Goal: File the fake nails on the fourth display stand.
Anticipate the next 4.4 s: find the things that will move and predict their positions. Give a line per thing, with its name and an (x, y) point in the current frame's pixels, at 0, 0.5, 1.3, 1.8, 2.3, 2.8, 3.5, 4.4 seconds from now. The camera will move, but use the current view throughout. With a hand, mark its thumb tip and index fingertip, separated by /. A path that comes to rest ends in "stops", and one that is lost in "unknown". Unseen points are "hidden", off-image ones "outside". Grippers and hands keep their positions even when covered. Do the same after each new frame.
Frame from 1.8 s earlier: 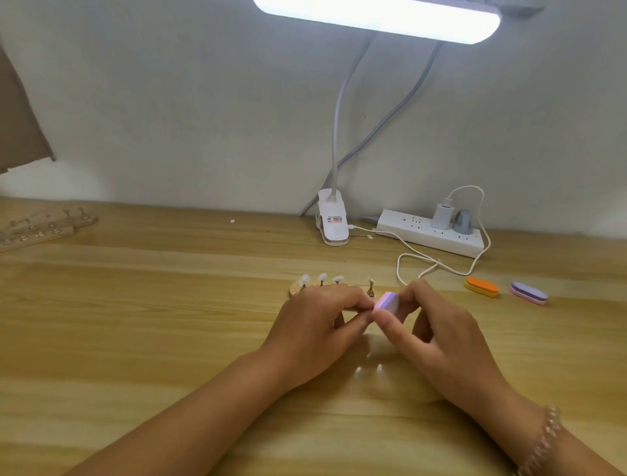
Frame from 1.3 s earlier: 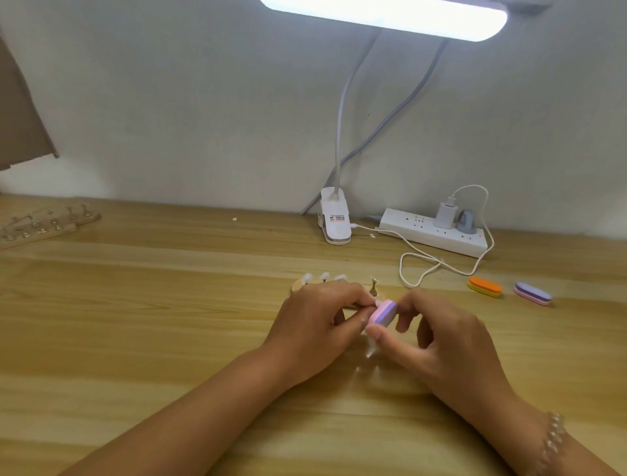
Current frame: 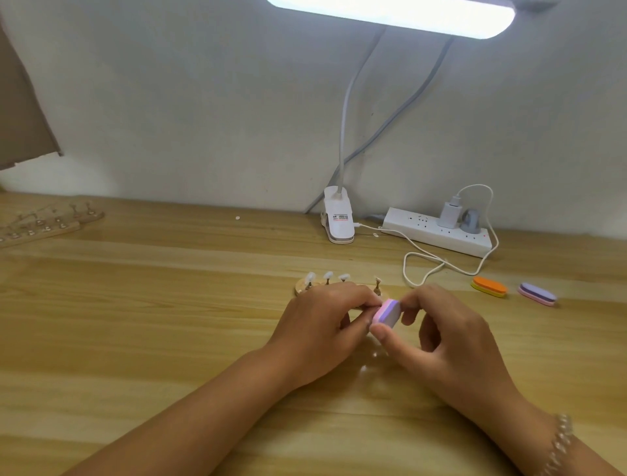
purple and pink nail buffer: (387, 313) (397, 303) (393, 306) (381, 322) (376, 334) (371, 338) (390, 311) (398, 302)
wooden nail display stand: (323, 286) (323, 286) (323, 286) (323, 286) (363, 306) (308, 287) stops
fake nail on metal peg: hidden hidden (371, 301) (353, 276) (356, 286) hidden hidden hidden
left hand: (377, 312)/(384, 310) (384, 320)/(379, 318) (377, 305)/(379, 303) (353, 279)/(356, 272) (362, 285)/(355, 285) (372, 305)/(365, 291) (378, 317)/(377, 316) (382, 309)/(383, 312)
right hand: (377, 327)/(402, 323) (386, 317)/(405, 313) (376, 319)/(405, 319) (374, 334)/(388, 331) (367, 349)/(381, 332) (363, 353)/(376, 335) (379, 324)/(399, 316) (387, 308)/(405, 314)

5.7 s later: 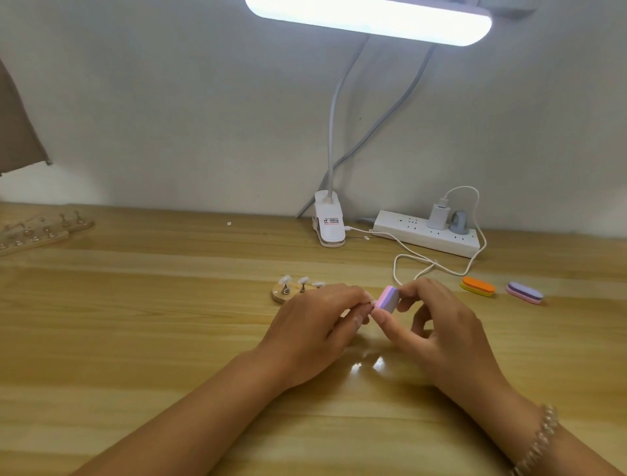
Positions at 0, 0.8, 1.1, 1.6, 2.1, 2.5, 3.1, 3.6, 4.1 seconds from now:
purple and pink nail buffer: (387, 299) (378, 309) (378, 310) (382, 303) (382, 303) (388, 295) (388, 293) (378, 301) (388, 297)
right hand: (375, 315)/(393, 306) (368, 322)/(389, 316) (364, 322)/(390, 318) (368, 320)/(389, 310) (372, 321)/(388, 309) (378, 311)/(387, 299) (378, 312)/(383, 287) (367, 320)/(377, 294) (371, 321)/(382, 289)

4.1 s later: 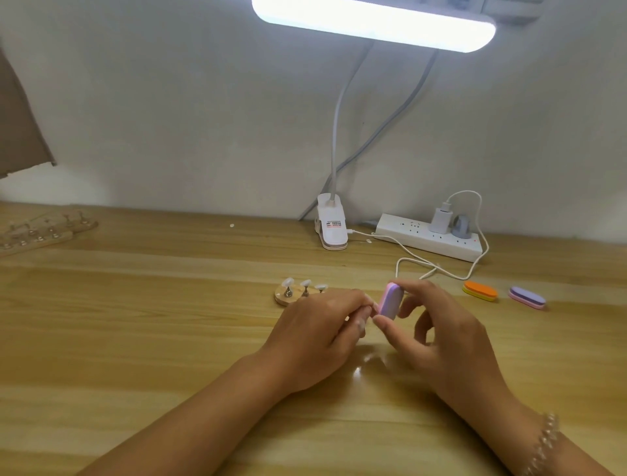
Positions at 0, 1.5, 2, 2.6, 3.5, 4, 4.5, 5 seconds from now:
purple and pink nail buffer: (391, 300) (393, 301) (386, 305) (377, 313) (392, 322) (399, 328) (385, 305) (379, 325)
left hand: (366, 309)/(374, 319) (376, 312)/(376, 311) (367, 308)/(374, 308) (366, 302)/(371, 305) (372, 311)/(377, 319) (370, 315)/(375, 320) stops
right hand: (374, 324)/(385, 292) (385, 313)/(394, 309) (378, 318)/(384, 308) (368, 331)/(375, 304) (385, 308)/(380, 299) (394, 308)/(411, 302) (385, 319)/(376, 295) (359, 344)/(382, 317)

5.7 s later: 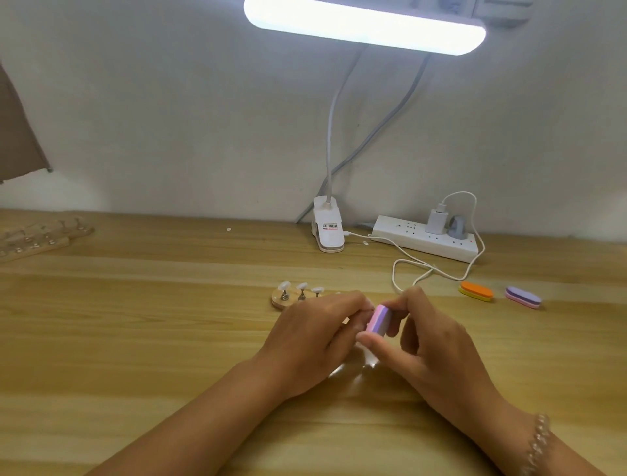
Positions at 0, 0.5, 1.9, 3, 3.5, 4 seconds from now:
purple and pink nail buffer: (378, 320) (390, 308) (386, 307) (374, 321) (404, 297) hidden
right hand: (362, 336)/(386, 316) (375, 327)/(394, 307) (374, 316)/(384, 305) (362, 335)/(373, 314) (398, 300)/(400, 305) (374, 326)/(375, 320)

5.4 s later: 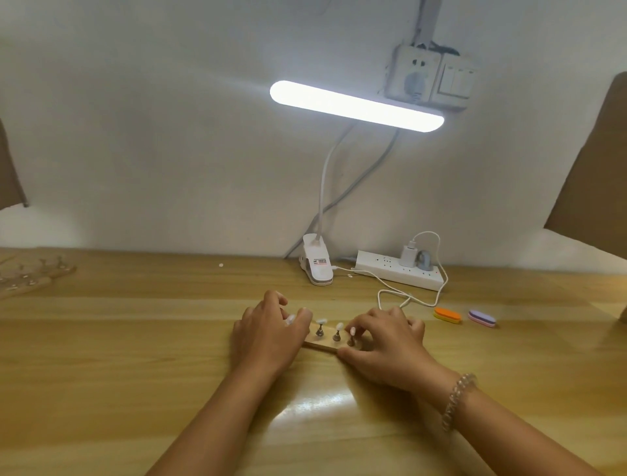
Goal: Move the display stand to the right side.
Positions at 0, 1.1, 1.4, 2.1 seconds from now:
purple and pink nail buffer: hidden (410, 343) (479, 331) hidden
wooden nail display stand: (319, 340) (567, 338) (592, 317) (570, 278)
fake nail on metal peg: (338, 333) (570, 340) (585, 321) hidden
fake nail on metal peg: (352, 336) (579, 350) (587, 330) hidden
left hand: (301, 304)/(286, 298) (414, 352)/(399, 347) (489, 331)/(471, 329) unknown
right hand: (332, 341)/(342, 322) (552, 351)/(578, 358) (569, 323)/(599, 341) (540, 293)/(555, 294)

